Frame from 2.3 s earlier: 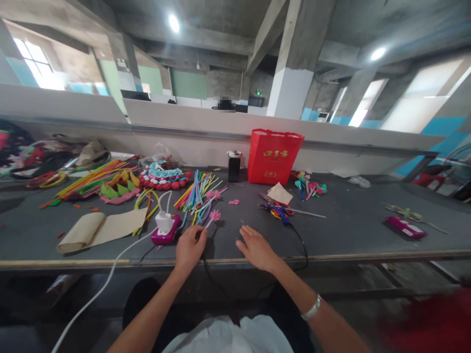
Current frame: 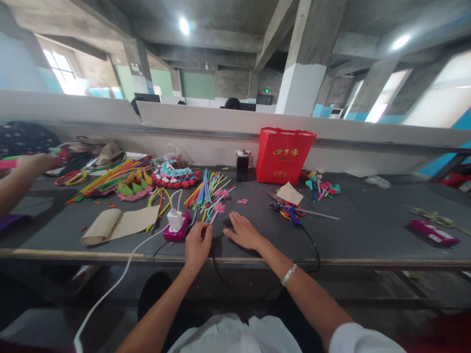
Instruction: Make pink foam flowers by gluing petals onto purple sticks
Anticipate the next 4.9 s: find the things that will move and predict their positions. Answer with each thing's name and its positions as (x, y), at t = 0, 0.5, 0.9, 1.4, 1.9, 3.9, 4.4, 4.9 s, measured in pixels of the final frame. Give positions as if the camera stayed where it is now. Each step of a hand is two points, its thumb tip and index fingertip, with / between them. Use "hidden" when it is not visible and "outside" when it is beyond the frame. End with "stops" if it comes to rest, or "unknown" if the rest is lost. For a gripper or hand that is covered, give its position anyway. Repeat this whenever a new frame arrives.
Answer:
pink foam flower on pale lilac stick: (215, 216) (217, 216) (238, 229) (242, 232) (238, 228) (221, 210) (228, 204) (241, 197)
left hand: (211, 227)/(212, 228) (214, 228)/(214, 235) (234, 245)/(234, 253) (237, 247)/(237, 255) (230, 241)/(231, 248) (219, 219)/(220, 222) (223, 214)/(221, 217) (240, 204)/(239, 207)
right hand: (224, 232)/(229, 216) (232, 268)/(225, 256) (240, 236)/(236, 235) (252, 243)/(251, 252) (241, 261)/(239, 270) unknown

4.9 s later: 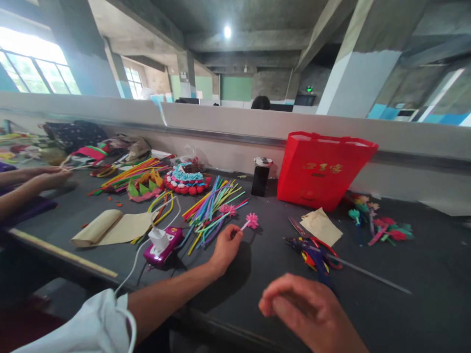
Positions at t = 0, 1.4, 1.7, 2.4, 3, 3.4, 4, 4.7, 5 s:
pink foam flower on mint green stem: (224, 209) hidden hidden (251, 170) (248, 169) (252, 167) (255, 168) (260, 169) (262, 169)
pink foam flower on purple stem: (230, 213) (230, 213) (230, 213) (247, 188) (245, 186) (249, 215) (235, 225) stops
left hand: (243, 232)/(243, 235) (227, 206)/(227, 210) (226, 213)/(227, 215) (251, 174)/(248, 178) (250, 172)/(246, 177) (254, 170)/(252, 177) (257, 171)/(256, 178) (260, 173)/(260, 181) (261, 172)/(261, 182)

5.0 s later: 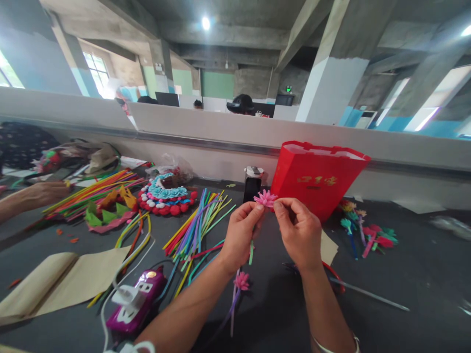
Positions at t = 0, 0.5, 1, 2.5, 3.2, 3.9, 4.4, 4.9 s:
right hand: (277, 204)/(275, 209) (278, 205)/(275, 210) (282, 203)/(279, 203) (291, 203)/(284, 202) (281, 208)/(277, 208) (285, 208)/(281, 213) (289, 205)/(280, 203) (284, 208)/(281, 213)

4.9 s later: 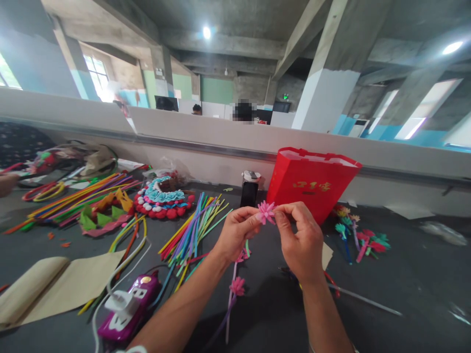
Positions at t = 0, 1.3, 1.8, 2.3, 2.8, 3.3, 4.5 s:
left hand: (264, 217)/(264, 219) (268, 218)/(268, 223) (264, 218)/(265, 225) (267, 219)/(264, 222) (267, 223)/(267, 226) (270, 222)/(268, 231) (263, 216)/(263, 226)

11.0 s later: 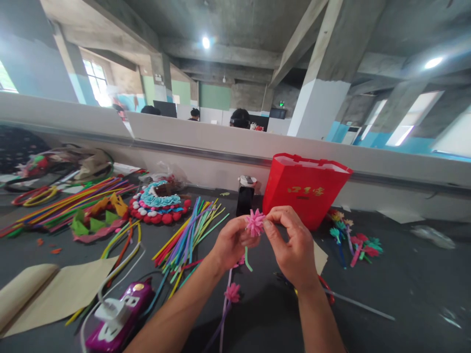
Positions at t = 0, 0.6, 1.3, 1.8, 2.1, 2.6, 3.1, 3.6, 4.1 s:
left hand: (253, 222)/(245, 236) (249, 221)/(242, 237) (250, 225)/(241, 237) (251, 229)/(241, 240) (249, 228)/(239, 239) (245, 222)/(237, 238) (253, 224)/(249, 232) (256, 225)/(254, 234) (257, 224)/(253, 234)
right hand: (269, 221)/(266, 227) (270, 224)/(268, 221) (268, 228)/(265, 228) (270, 230)/(268, 236) (270, 227)/(267, 232) (266, 229)/(265, 220) (268, 225)/(266, 217) (273, 224)/(268, 219) (270, 223)/(269, 215)

